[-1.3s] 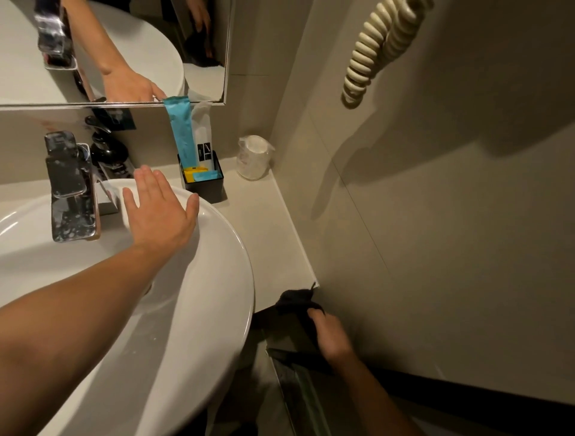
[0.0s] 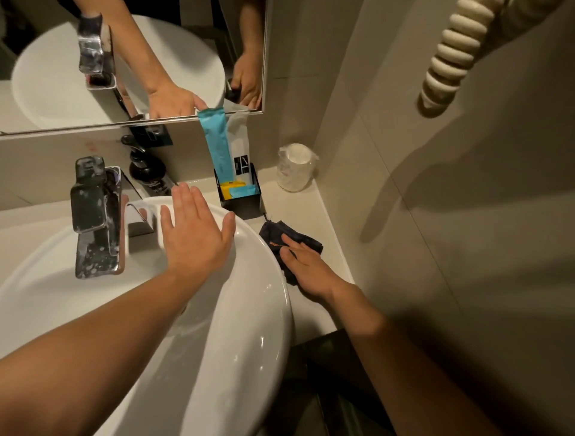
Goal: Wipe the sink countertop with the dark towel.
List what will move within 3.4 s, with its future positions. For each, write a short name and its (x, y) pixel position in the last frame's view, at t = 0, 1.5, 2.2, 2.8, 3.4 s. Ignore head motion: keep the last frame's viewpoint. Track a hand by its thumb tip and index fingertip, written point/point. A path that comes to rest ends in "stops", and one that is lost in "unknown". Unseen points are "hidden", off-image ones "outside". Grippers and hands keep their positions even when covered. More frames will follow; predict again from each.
dark towel: (287, 245) outside outside outside outside
left hand: (226, 210)/(189, 189) (227, 303)/(231, 295) outside outside outside
right hand: (282, 247)/(276, 237) (364, 431)/(323, 424) outside outside outside

